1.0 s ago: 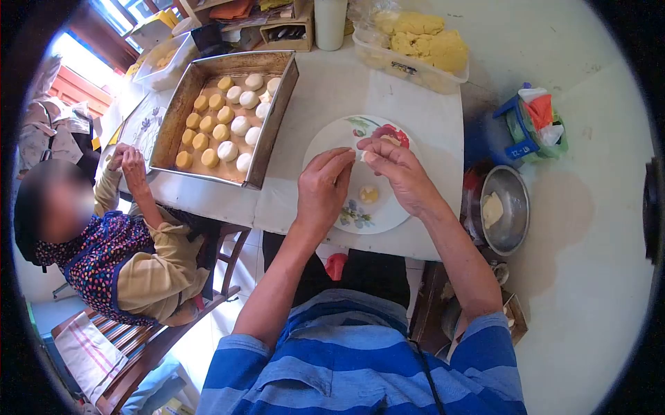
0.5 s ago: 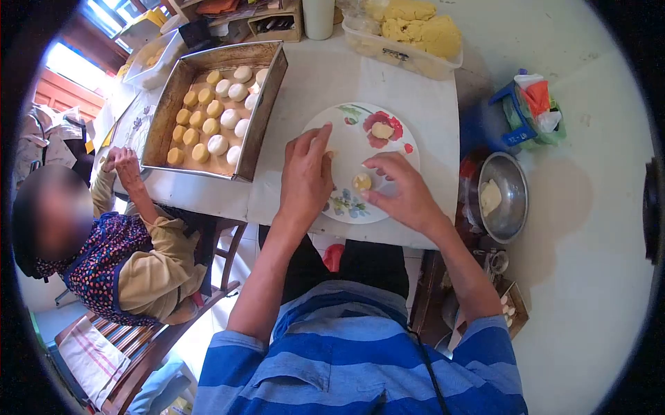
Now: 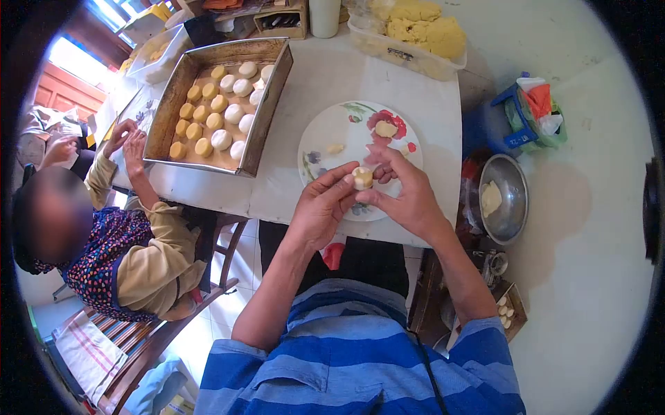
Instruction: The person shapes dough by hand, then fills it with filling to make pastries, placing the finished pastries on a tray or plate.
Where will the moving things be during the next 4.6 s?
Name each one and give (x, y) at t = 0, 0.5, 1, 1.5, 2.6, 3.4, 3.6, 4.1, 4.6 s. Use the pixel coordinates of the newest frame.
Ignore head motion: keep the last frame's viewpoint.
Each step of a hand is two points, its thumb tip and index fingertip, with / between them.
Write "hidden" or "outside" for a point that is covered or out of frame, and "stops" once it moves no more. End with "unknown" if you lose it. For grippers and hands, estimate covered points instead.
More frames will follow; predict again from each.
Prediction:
left hand: (347, 175)/(358, 165) (348, 179)/(361, 169) (340, 177)/(352, 167) (340, 180)/(345, 167) (351, 192)/(346, 164) (339, 180)/(347, 166) (339, 179)/(348, 166) (341, 182)/(351, 167) (342, 186)/(353, 167)
right hand: (361, 193)/(369, 152) (364, 186)/(366, 151) (375, 186)/(373, 159) (374, 198)/(355, 169) (363, 189)/(363, 172) (369, 188)/(367, 166) (370, 199)/(358, 180) (364, 188)/(367, 169) (359, 197)/(360, 169)

